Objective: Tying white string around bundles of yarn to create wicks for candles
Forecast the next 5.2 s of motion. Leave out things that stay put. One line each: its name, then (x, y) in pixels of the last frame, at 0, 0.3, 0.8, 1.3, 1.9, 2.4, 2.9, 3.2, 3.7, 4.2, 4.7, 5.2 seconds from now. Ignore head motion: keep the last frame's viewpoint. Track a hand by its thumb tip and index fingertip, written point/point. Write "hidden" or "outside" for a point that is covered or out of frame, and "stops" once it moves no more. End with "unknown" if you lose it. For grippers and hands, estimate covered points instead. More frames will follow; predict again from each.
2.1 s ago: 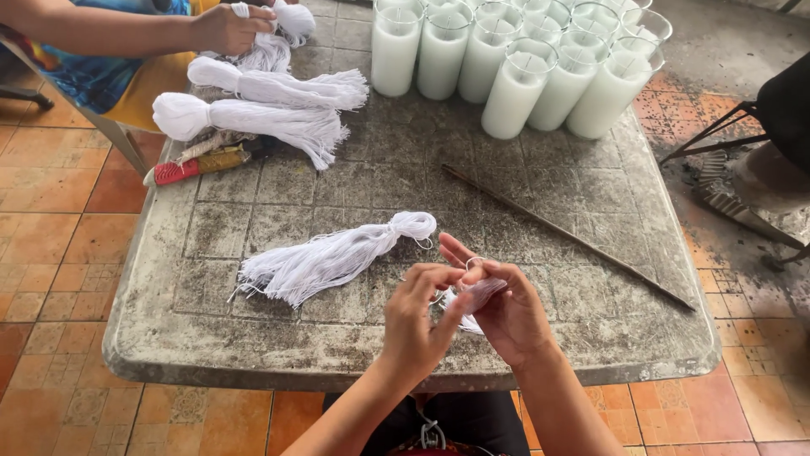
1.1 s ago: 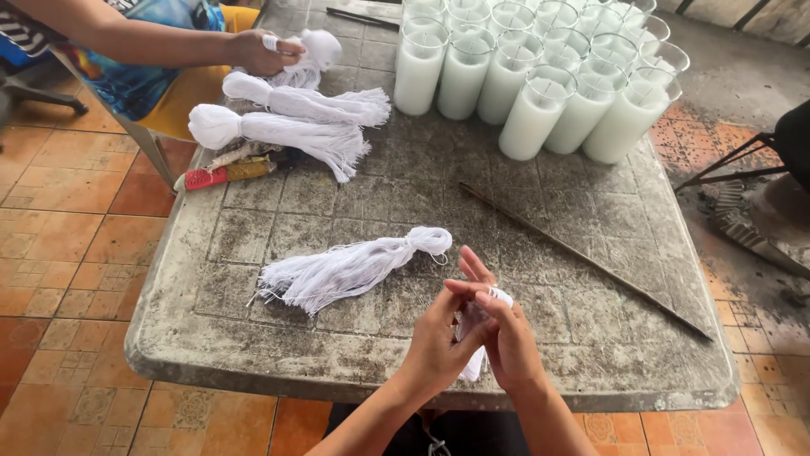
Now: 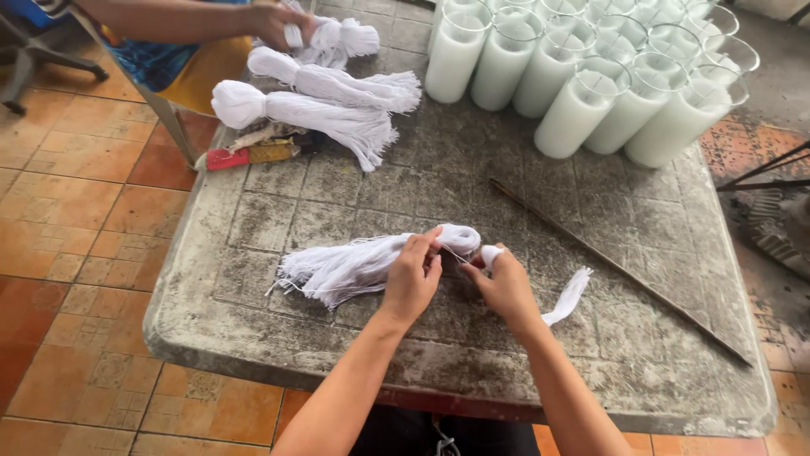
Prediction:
thin bunch of white wicks: (547, 310) (549, 354) (566, 317) (544, 321) (541, 308) (541, 308) (548, 287) (584, 316) (549, 306) (544, 305) (618, 307) (530, 290)
single white string: (458, 258) (471, 332) (513, 303) (477, 303) (471, 299) (466, 297) (498, 298) (506, 285) (502, 297) (498, 298) (520, 271) (488, 290)
left hand: (438, 257)/(445, 238) (435, 256)/(445, 239) (488, 300)/(505, 292) (400, 293)/(398, 286) (433, 287)/(423, 285) (428, 301)/(417, 296) (487, 308)/(500, 300) (468, 291)/(463, 270) (509, 288)/(506, 290) (501, 282)/(499, 286) (425, 276)/(426, 282) (472, 306)/(473, 305)
right hand: (463, 266)/(472, 266) (485, 331)/(484, 330) (533, 283)/(540, 279) (503, 301)/(508, 292) (478, 326)/(487, 323) (465, 329)/(473, 308) (507, 283)/(510, 287) (549, 279)/(549, 286) (499, 301)/(507, 297) (495, 304)/(500, 301) (618, 269)/(623, 277) (493, 291)/(497, 288)

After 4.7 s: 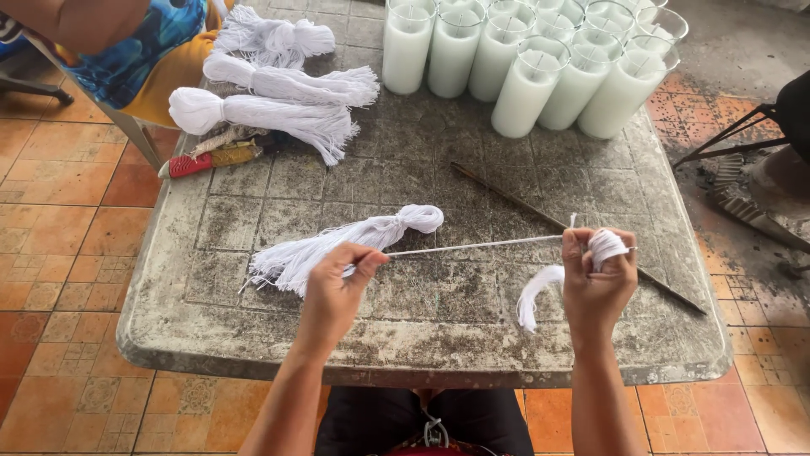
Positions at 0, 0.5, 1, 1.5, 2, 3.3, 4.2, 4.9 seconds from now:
thin bunch of white wicks: (570, 271) (483, 261) (482, 259) (488, 293) (443, 285) (454, 298) (477, 323) (483, 325)
single white string: (475, 246) (443, 265) (445, 279) (424, 271) (409, 306) (433, 300) (409, 322) (450, 294)
left hand: (383, 259)/(387, 265) (428, 281)/(430, 280) (442, 302)/(447, 309) (425, 275)/(429, 274) (400, 290)/(405, 292) (430, 306)/(430, 311) (436, 295)/(438, 288) (451, 283)/(441, 285)
right hand: (566, 235)/(572, 242) (448, 266)/(453, 263) (454, 261)/(449, 261) (495, 268)/(473, 237) (407, 287)/(408, 280) (430, 314)/(424, 300) (449, 303)/(450, 297) (455, 295)/(459, 293)

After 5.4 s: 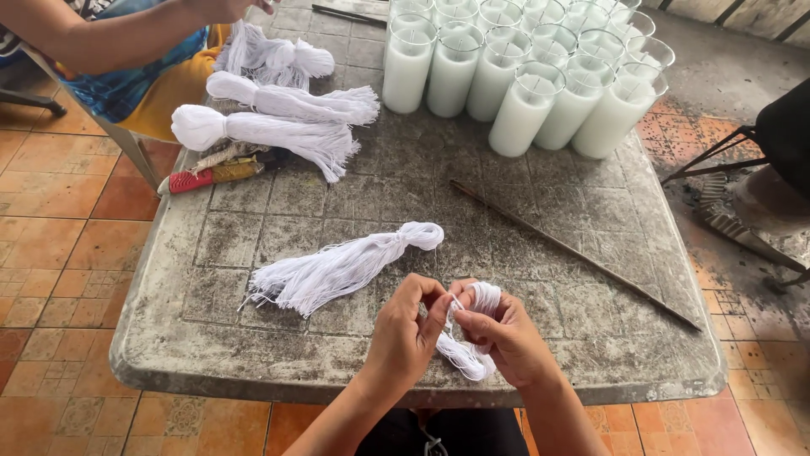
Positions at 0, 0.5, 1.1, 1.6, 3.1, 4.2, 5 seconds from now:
thin bunch of white wicks: (478, 336) (480, 340) (494, 341) (497, 331) (647, 455) (457, 297) (433, 305)
long dark stick: (575, 255) (575, 255) (575, 255) (575, 255) (575, 255) (575, 255) (595, 256)
left hand: (452, 301)/(446, 306) (446, 298)/(441, 303) (437, 292)/(441, 301) (468, 304)/(462, 308) (455, 317)/(474, 302) (478, 291)/(468, 275) (436, 241)/(433, 240)
right hand: (457, 311)/(461, 311) (461, 302)/(457, 307) (465, 306)/(464, 307) (473, 309)/(466, 306) (637, 447)/(559, 417) (503, 265)/(497, 271) (564, 242)/(567, 239)

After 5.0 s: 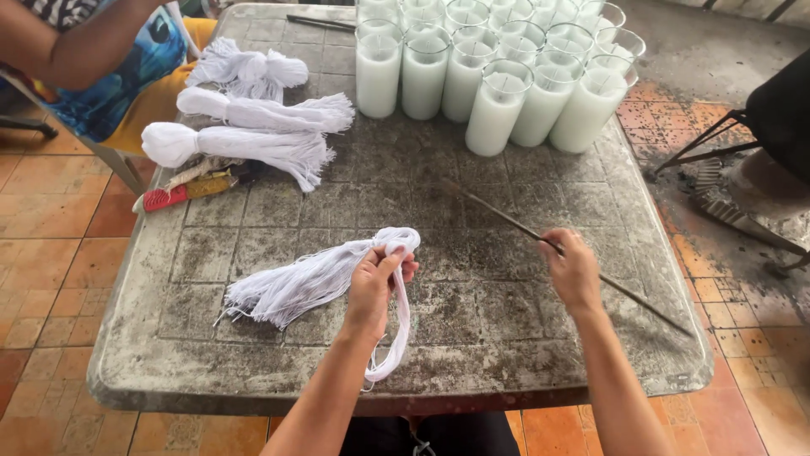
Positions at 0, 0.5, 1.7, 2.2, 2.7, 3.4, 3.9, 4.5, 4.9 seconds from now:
thick tied white yarn bundle: (319, 276) (319, 276) (319, 276) (319, 276) (319, 276) (331, 290) (327, 299) stops
thin bunch of white wicks: (402, 317) (418, 331) (419, 328) (453, 324) (527, 330) (513, 316) stops
long dark stick: (568, 257) (655, 251) (616, 277) (509, 280) (587, 271) (571, 260) stops
left hand: (402, 252)/(401, 250) (409, 276)/(433, 267) (430, 279)/(419, 268) (484, 310)/(486, 298) (474, 428)/(484, 414) (375, 312)/(373, 273) (398, 299)/(395, 293) (387, 288)/(386, 291) (384, 290)/(384, 292)
right hand: (539, 244)/(542, 241) (775, 261)/(759, 242) (632, 275)/(626, 273) (494, 278)/(489, 272) (584, 265)/(569, 262) (410, 296)/(409, 282) (423, 301)/(422, 287) (423, 317)/(417, 316) (430, 305)/(425, 303)

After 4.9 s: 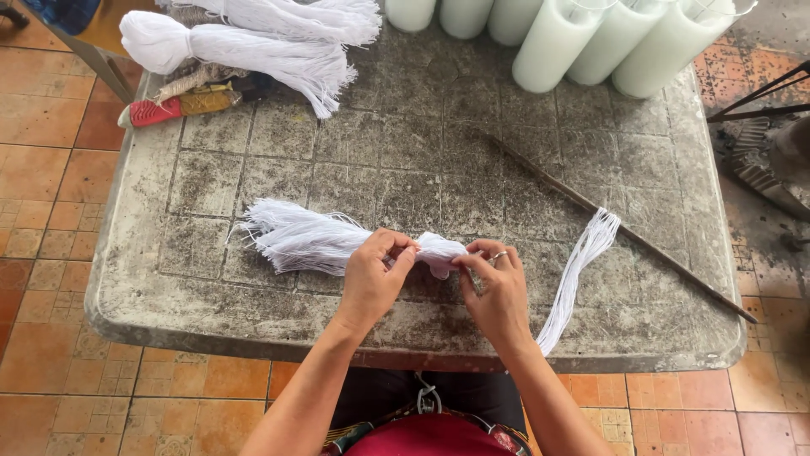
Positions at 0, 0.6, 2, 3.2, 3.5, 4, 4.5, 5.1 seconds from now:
thick tied white yarn bundle: (344, 248) (343, 246) (327, 229) stops
single white string: hidden hidden (530, 297) (462, 269) (459, 268) (503, 270) (494, 281) (482, 258)
left hand: (414, 249)/(414, 251) (408, 249)/(413, 248) (494, 289)/(510, 308) (381, 273)/(372, 273) (375, 271)/(364, 271) (422, 290)/(406, 285) (441, 291)/(439, 294) (372, 273)/(375, 274)
right hand: (463, 268)/(458, 266) (441, 255)/(437, 228) (533, 254)/(527, 222) (542, 246)/(541, 235) (529, 247)/(531, 240) (425, 297)/(420, 293) (440, 303)/(437, 298) (592, 245)/(612, 253)

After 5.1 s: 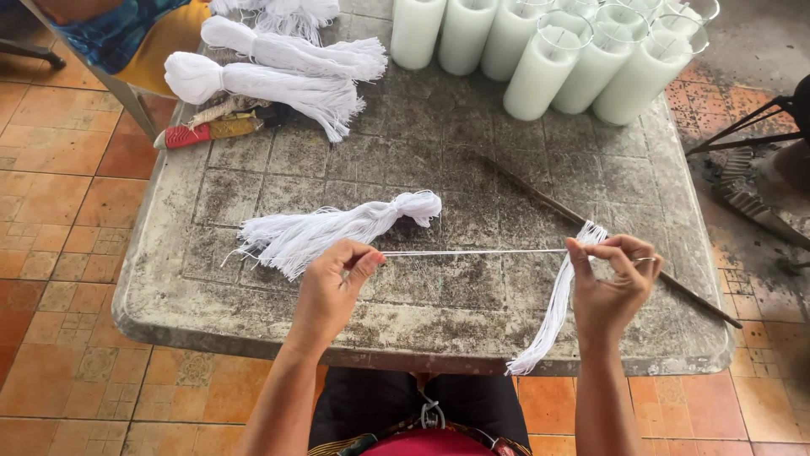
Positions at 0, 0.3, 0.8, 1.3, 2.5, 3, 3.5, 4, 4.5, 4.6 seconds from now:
single white string: (475, 252) (468, 251) (443, 276) (406, 306) (461, 269) (453, 272) (450, 270) (452, 278) (457, 284) (462, 282)
left hand: (377, 262)/(380, 264) (377, 252)/(379, 252) (421, 263)/(422, 265) (427, 292)/(436, 286) (464, 267)/(465, 265) (438, 253)/(443, 266) (429, 253)/(436, 263) (440, 266)/(434, 272) (411, 225)/(396, 191) (412, 235)/(407, 210)
right hand: (572, 244)/(590, 249) (557, 246)/(570, 254) (439, 290)/(444, 245) (432, 309)/(432, 300) (475, 271)/(470, 268) (471, 269)/(462, 287) (466, 276)/(456, 278) (453, 266)/(450, 266) (514, 245)/(477, 246) (505, 246)/(482, 216)

